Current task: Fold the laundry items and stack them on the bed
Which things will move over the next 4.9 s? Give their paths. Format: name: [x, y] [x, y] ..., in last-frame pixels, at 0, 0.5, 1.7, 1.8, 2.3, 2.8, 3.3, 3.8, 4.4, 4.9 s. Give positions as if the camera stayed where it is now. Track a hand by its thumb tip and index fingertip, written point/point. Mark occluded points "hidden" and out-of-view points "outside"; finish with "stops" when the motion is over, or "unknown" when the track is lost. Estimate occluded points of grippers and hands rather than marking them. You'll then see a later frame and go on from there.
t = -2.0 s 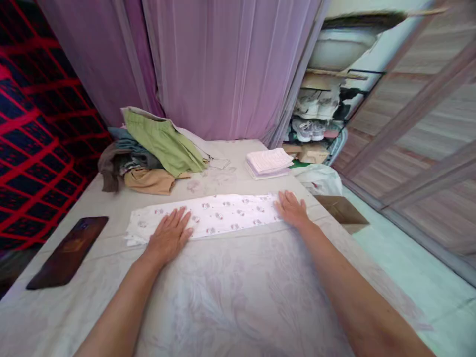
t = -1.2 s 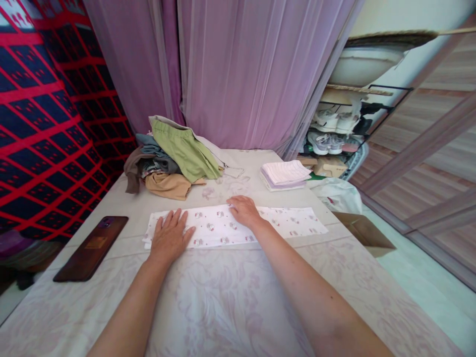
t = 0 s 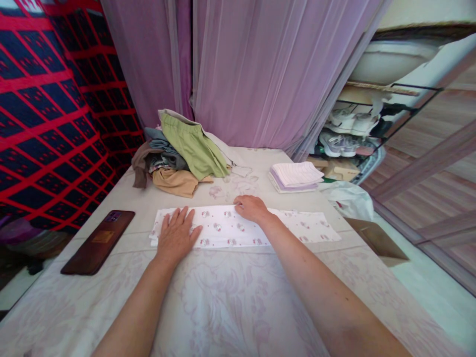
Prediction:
right hand: [238, 207]/[235, 206] [230, 206]/[228, 211] [250, 206]/[250, 210] [250, 207]/[250, 211] [254, 208]/[254, 210] [253, 206]/[254, 213] [252, 204]/[252, 207] [250, 204]/[250, 207] [235, 215]/[228, 208] [251, 205]/[248, 209]

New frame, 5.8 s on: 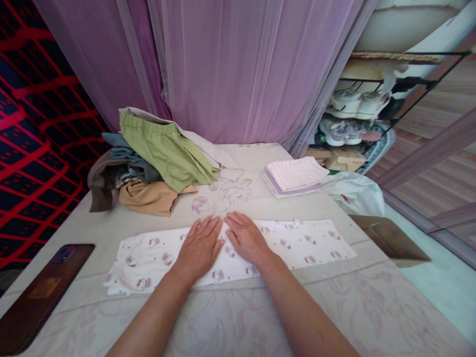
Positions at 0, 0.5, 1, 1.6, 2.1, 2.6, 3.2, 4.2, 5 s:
white patterned pants: [228, 253] [229, 251] [233, 251] [238, 249] [240, 250] [244, 255] [246, 249] [232, 249] [209, 254]
left hand: [222, 239]/[224, 224] [222, 240]/[221, 222] [223, 241]/[220, 221] [210, 247]/[211, 229] [173, 285]/[166, 257] [136, 294]/[146, 269] [115, 284]/[116, 269] [123, 270]/[111, 267] [120, 271]/[111, 265]
right hand: [228, 230]/[223, 220] [235, 225]/[239, 207] [253, 228]/[255, 210] [277, 244]/[274, 227] [272, 266]/[273, 243] [277, 271]/[275, 248] [282, 264]/[276, 249] [337, 247]/[342, 248] [270, 254]/[263, 249]

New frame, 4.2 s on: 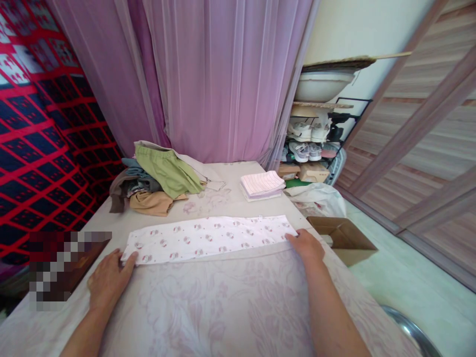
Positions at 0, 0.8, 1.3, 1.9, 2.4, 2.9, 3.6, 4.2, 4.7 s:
white patterned pants: [212, 238] [195, 241] [194, 239] [197, 241] [196, 240] [195, 240] [190, 240] stops
left hand: [133, 252]/[122, 253] [131, 252]/[123, 252] [130, 253]/[126, 254] [132, 254]/[126, 256] [132, 255]/[126, 255] [133, 256]/[126, 256] [130, 253]/[120, 252] [237, 241]/[240, 230] [242, 243]/[244, 230]
right hand: [289, 234]/[295, 237] [238, 239]/[234, 237] [232, 244]/[229, 241] [233, 245]/[228, 243] [234, 245]/[228, 244] [232, 251]/[226, 250] [254, 236]/[249, 230] [259, 245]/[255, 234] [255, 230]/[252, 224]

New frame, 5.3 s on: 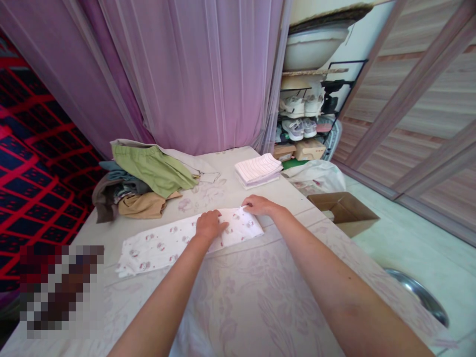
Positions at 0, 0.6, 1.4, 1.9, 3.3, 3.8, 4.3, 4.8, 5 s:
white patterned pants: [190, 236] [187, 239] [183, 236] [180, 238] [187, 234] [186, 231] [186, 233] [183, 233] [181, 240]
left hand: [226, 224]/[221, 218] [216, 218]/[214, 212] [209, 226]/[202, 212] [209, 229]/[202, 213] unknown
right hand: [246, 209]/[242, 209] [241, 208]/[244, 206] [239, 221]/[239, 210] [234, 227]/[233, 214] [249, 238]/[245, 235] [249, 238]/[244, 234] [254, 240]/[245, 237] [250, 235]/[244, 233] [234, 227]/[229, 217]

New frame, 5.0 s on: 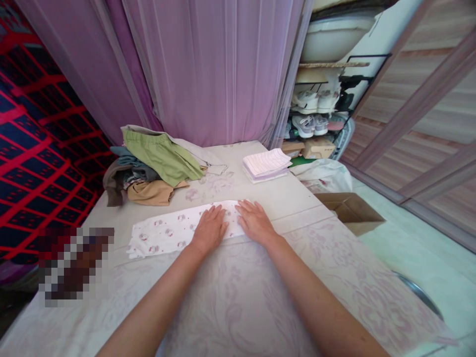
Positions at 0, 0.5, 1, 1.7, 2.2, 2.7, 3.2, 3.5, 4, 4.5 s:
white patterned pants: [188, 228] [187, 229] [196, 228] [194, 228] [220, 223] [230, 218] [231, 219] [231, 218] [231, 219] [229, 222]
left hand: [225, 224]/[224, 215] [230, 229]/[220, 211] [150, 229]/[141, 222] [146, 228]/[140, 230] [224, 209]/[214, 194] [201, 208]/[203, 201] [211, 207]/[213, 202] [212, 207]/[208, 207] [216, 216]/[217, 204] [228, 232]/[224, 211]
right hand: [241, 218]/[236, 209] [234, 220]/[238, 205] [241, 219]/[240, 210] [248, 215]/[243, 209] [225, 194]/[218, 199] [251, 210]/[246, 203] [253, 211]/[249, 204] [254, 212]/[250, 203] [255, 214]/[254, 205] [237, 216]/[232, 202]

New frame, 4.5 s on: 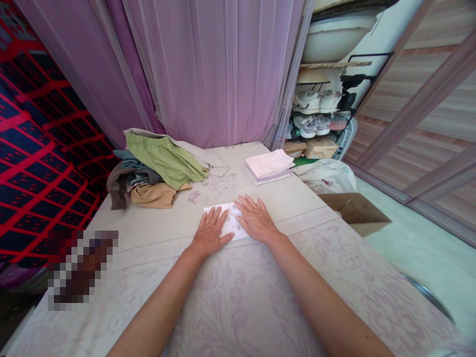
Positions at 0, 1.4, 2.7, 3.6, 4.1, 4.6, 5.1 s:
white patterned pants: [233, 223] [235, 223] [229, 219] [200, 230] [202, 229] [199, 231] [203, 226]
left hand: [233, 234]/[227, 213] [206, 224]/[208, 219] [250, 224]/[246, 201] [140, 238]/[144, 227] [144, 237]/[143, 228] [181, 233]/[178, 222] [217, 223]/[213, 228]
right hand: [241, 217]/[236, 203] [272, 214]/[267, 210] [258, 212]/[253, 203] [242, 232]/[237, 221] [223, 245]/[216, 236] [248, 225]/[243, 221] [267, 223]/[261, 220]

